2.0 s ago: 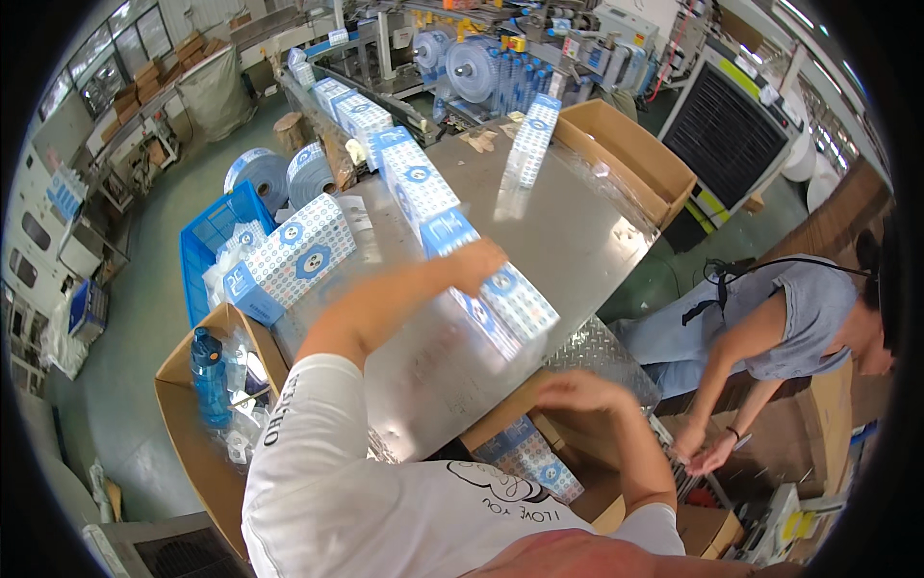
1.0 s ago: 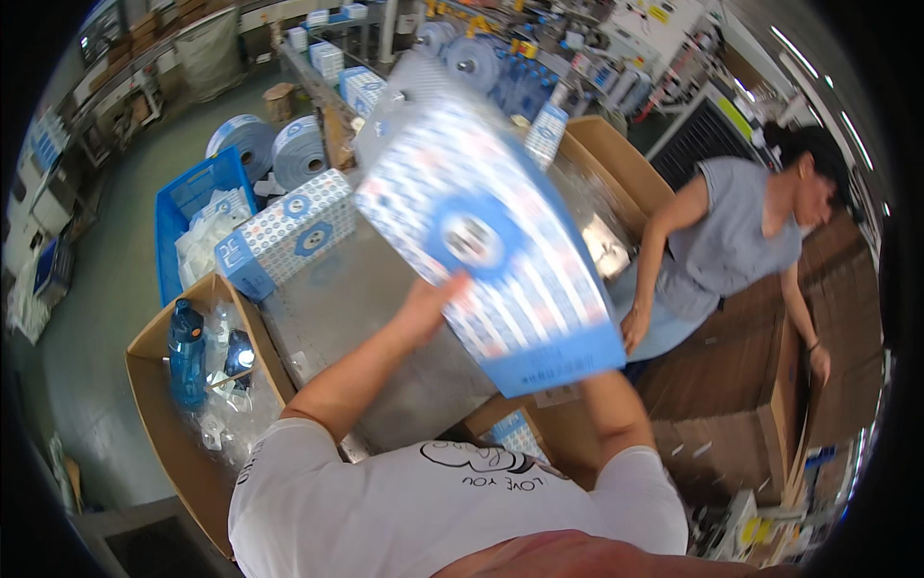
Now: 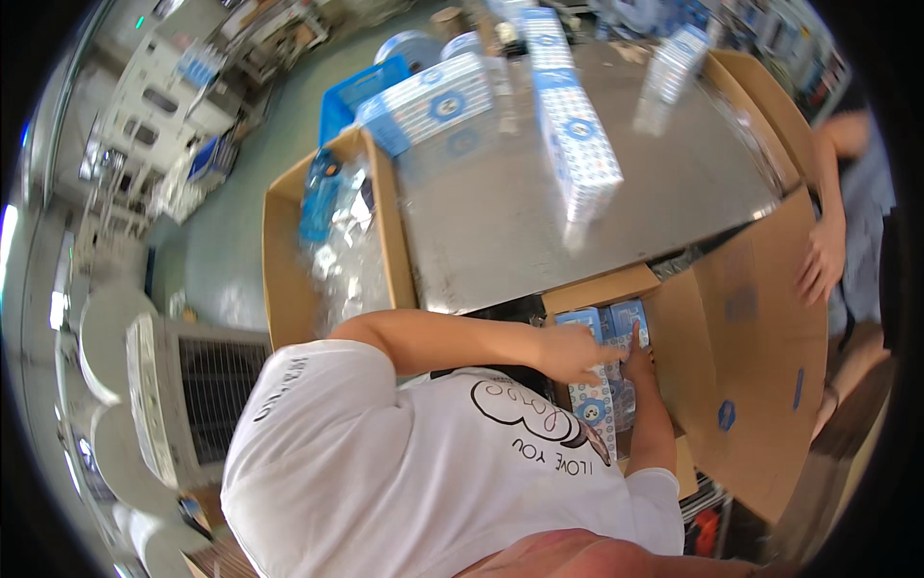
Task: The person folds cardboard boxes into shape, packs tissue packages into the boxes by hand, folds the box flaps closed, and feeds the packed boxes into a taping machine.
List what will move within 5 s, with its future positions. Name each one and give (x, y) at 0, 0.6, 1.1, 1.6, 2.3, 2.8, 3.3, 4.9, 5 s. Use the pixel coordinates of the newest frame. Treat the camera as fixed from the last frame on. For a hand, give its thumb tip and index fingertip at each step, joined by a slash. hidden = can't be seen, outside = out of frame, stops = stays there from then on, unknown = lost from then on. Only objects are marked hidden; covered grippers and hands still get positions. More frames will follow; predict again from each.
blue and white tissue pack: (589, 390) hidden hidden hidden (611, 370) stops
blue and white tissue pack: (628, 354) hidden hidden hidden (653, 346) stops
blue and white tissue pack: (577, 144) (577, 144) (577, 144) (577, 144) (577, 144) (577, 144) (580, 191) (789, 275) (843, 317)
blue and white tissue pack: hidden hidden hidden hidden (567, 26) (567, 26) (567, 26) (668, 129) (741, 321)
small clear plastic hooks: hidden hidden (389, 309) (445, 151) (639, 202) (663, 316) hidden hidden hidden
left hand: (592, 382)/(616, 356) (374, 303)/(359, 273) (379, 322)/(384, 298) (419, 165)/(435, 142) (426, 170)/(435, 165) (477, 127)/(484, 109) (570, 198)/(606, 160) (625, 176)/(646, 152) (653, 285)/(699, 248)
right hand: (626, 366)/(639, 322) (372, 282)/(370, 255) (401, 322)/(395, 290) (448, 171)/(449, 167) (643, 251)/(635, 230) (665, 313)/(665, 301) (664, 370)/(665, 370) (783, 299)/(835, 232) unknown

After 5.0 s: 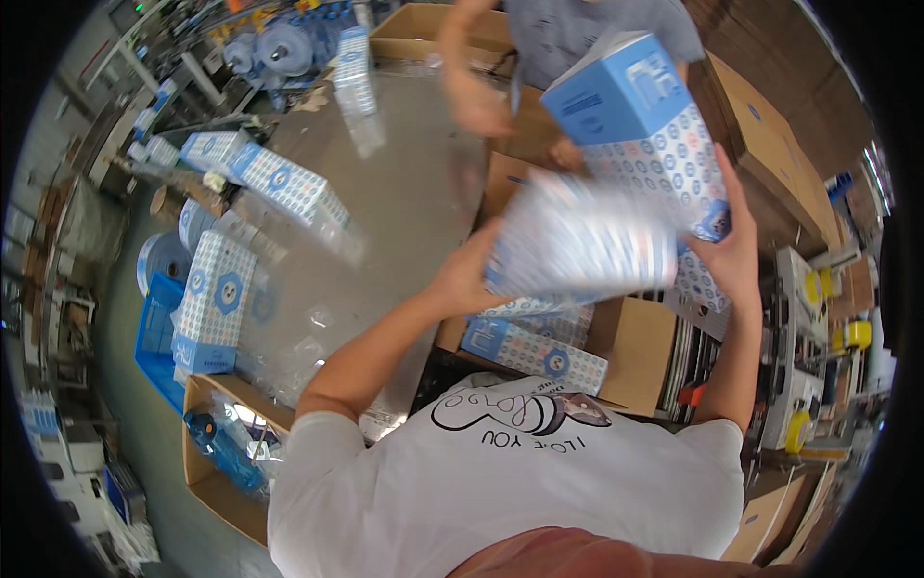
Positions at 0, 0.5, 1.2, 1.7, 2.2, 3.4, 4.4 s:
brown cardboard box: (556, 332) (556, 332) (585, 327) (628, 324) (642, 331) (768, 367) (768, 367)
brown cardboard box: hidden hidden hidden hidden hidden (747, 528) (755, 557)
blue and white tissue pack: (647, 144) (530, 283) (587, 289) (587, 289) hidden hidden hidden
blue and white tissue pack: (580, 243) (533, 328) (580, 331) hidden hidden hidden hidden
left hand: (502, 294)/(505, 236) (515, 341)/(538, 313) (491, 266)/(475, 261) (572, 317)/(572, 299) (561, 280)/(553, 254) (597, 377)/(604, 362) (517, 340)/(519, 327)
right hand: (683, 236)/(707, 151) (576, 306)/(556, 278) (676, 349)/(678, 350) (626, 375)/(632, 329) (651, 345)/(669, 332) (660, 400)/(663, 393) (767, 496)/(777, 487)

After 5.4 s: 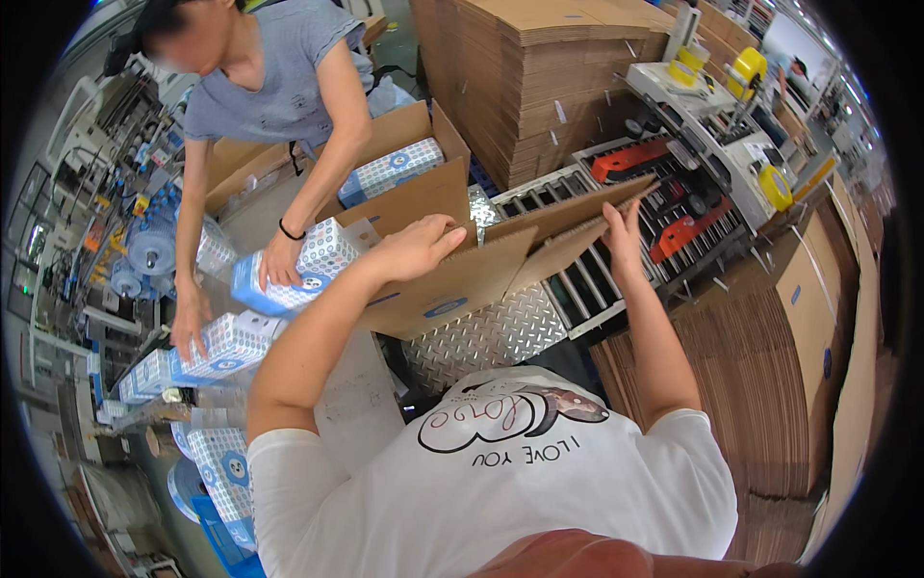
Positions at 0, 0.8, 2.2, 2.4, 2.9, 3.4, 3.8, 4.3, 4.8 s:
brown cardboard box: (491, 267) (504, 263) (499, 291) (497, 301) (459, 312) (485, 294) stops
blue and white tissue pack: hidden hidden (268, 367) (268, 367) (268, 367) (268, 367) (289, 326) (295, 300) (459, 166)
blue and white tissue pack: hidden hidden (191, 358) (191, 358) (191, 358) (183, 362) (212, 359) (298, 352) (233, 296)
left hand: (461, 241)/(451, 226) (442, 273)/(416, 238) (422, 292)/(399, 269) (407, 311)/(389, 292) (408, 343)/(396, 346) (211, 363)/(197, 359) (242, 369)/(213, 363) (301, 367)/(296, 336) (237, 322)/(245, 294)
right hand: (610, 207)/(631, 199) (558, 273)/(536, 231) (534, 284)/(516, 254) (587, 272)/(586, 230) (520, 295)/(529, 262) (329, 352)/(300, 331) (330, 325)/(291, 292) (296, 303)/(266, 262) (508, 124)/(478, 126)

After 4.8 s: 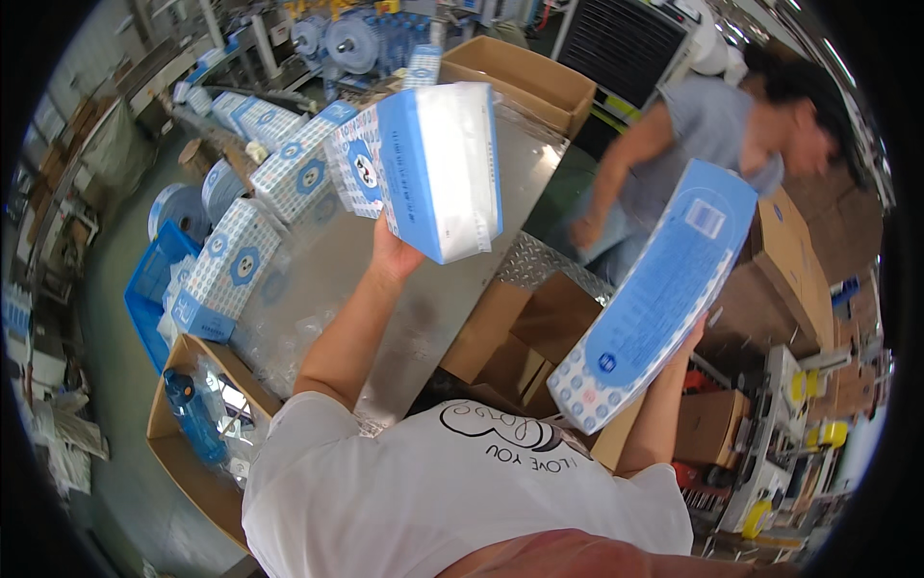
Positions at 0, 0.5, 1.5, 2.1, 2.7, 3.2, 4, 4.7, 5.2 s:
blue and white tissue pack: (657, 296) (579, 347) hidden hidden hidden (564, 369) hidden hidden hidden
blue and white tissue pack: (419, 171) (519, 404) (515, 385) (515, 385) (515, 385) (515, 385) hidden hidden hidden
blue and white tissue pack: (306, 162) (306, 162) (413, 211) (497, 260) (669, 191) (787, 296) (531, 360) (534, 352) (537, 346)
blue and white tissue pack: (267, 123) (267, 123) (350, 169) (358, 133) (576, 361) (634, 348) (528, 401) (523, 390) (523, 390)
small clear plastic hooks: (319, 321) (319, 321) (319, 321) (319, 321) (319, 321) (319, 321) (319, 321) (321, 334) (470, 292)
left hand: (401, 193)/(432, 183) (500, 407)/(521, 388) (336, 174)/(347, 146) (307, 129)/(312, 120) (546, 362)/(579, 280) (617, 357)/(679, 311) (495, 376)/(499, 352) (328, 344)/(323, 326) (485, 303)/(472, 281)
right hand: (705, 309)/(687, 282) (598, 376)/(627, 325) (363, 191)/(395, 156) (478, 249)/(501, 202) (665, 281)/(736, 229) (801, 329)/(838, 324) (505, 360)/(498, 352) (386, 322)/(378, 315) (581, 356)/(573, 344)

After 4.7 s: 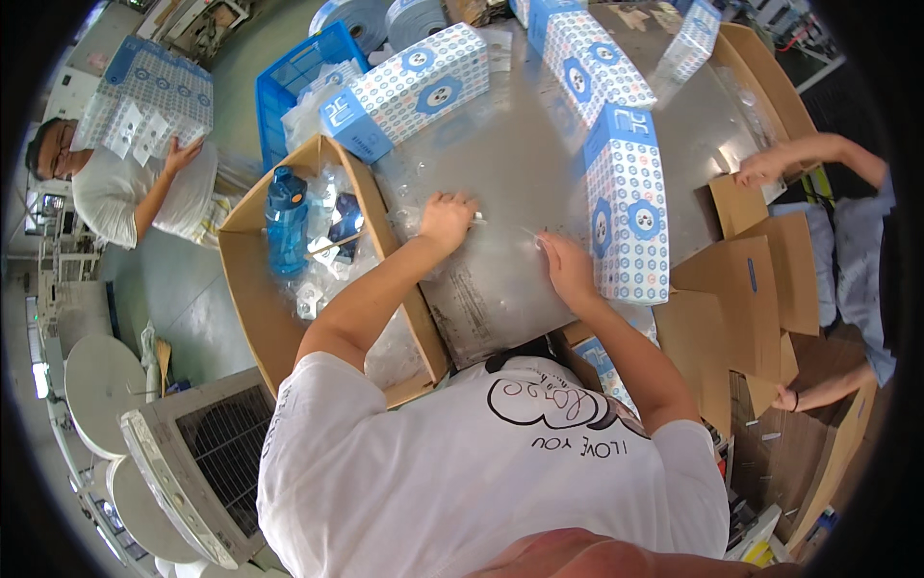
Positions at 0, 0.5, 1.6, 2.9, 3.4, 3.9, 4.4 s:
blue and white tissue pack: (628, 202) (628, 202) (656, 261) (643, 246) (640, 280) (633, 267) (707, 428)
blue and white tissue pack: hidden hidden (566, 33) (575, 131) (742, 150) (697, 393) (616, 374)
small clear plastic hooks: (469, 217) (652, 295) hidden hidden hidden hidden hidden
left hand: (470, 228)/(475, 207) (659, 318)/(662, 285) (664, 256)/(686, 244) (595, 344)/(628, 334) (584, 339)/(629, 327) (626, 258)/(669, 264) (684, 408)/(723, 390)
right hand: (546, 249)/(542, 236) (672, 395)/(674, 380) (656, 194)/(670, 166) (555, 140)/(594, 98) (781, 189)/(818, 129) (667, 457)/(724, 442) (599, 402)/(630, 377)

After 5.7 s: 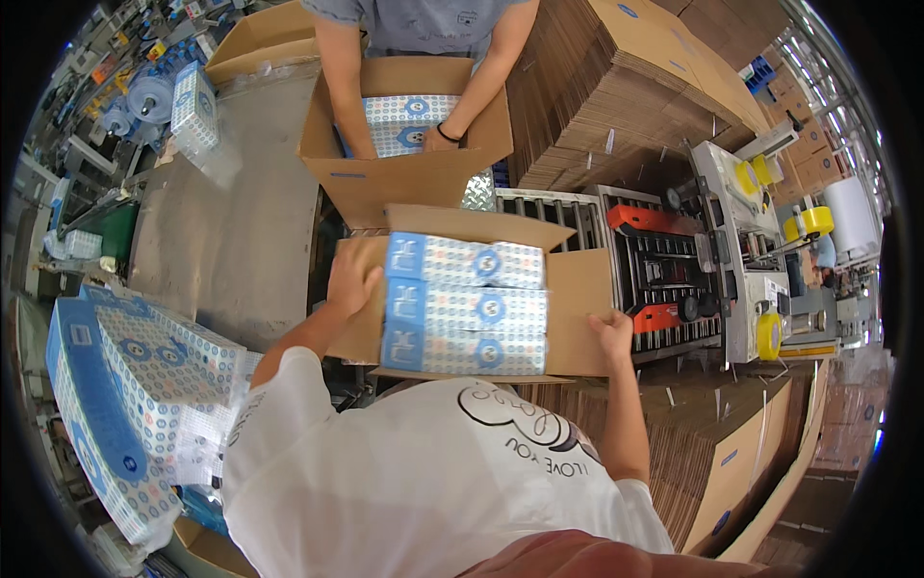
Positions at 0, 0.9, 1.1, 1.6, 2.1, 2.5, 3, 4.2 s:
brown cardboard box: (469, 301) (572, 302) (564, 292) (630, 259) (695, 253) (701, 287) (701, 287) hidden
brown cardboard box: (744, 462) (744, 462) (744, 462) (744, 462) (744, 462) (744, 462) (751, 485) (515, 288)
left hand: (375, 270)/(364, 245) (489, 279)/(472, 241) (465, 249)/(445, 225) (507, 265)/(482, 243) (616, 240)/(590, 226) (460, 346)/(460, 336) (475, 310)/(470, 308) (475, 249)/(460, 230)
right hand: (591, 316)/(592, 308) (555, 260)/(578, 214) (560, 306)/(575, 276) (580, 232)/(587, 210) (602, 278)/(622, 260) (700, 427)/(732, 411) (758, 441)/(767, 436) (655, 310)/(674, 281)

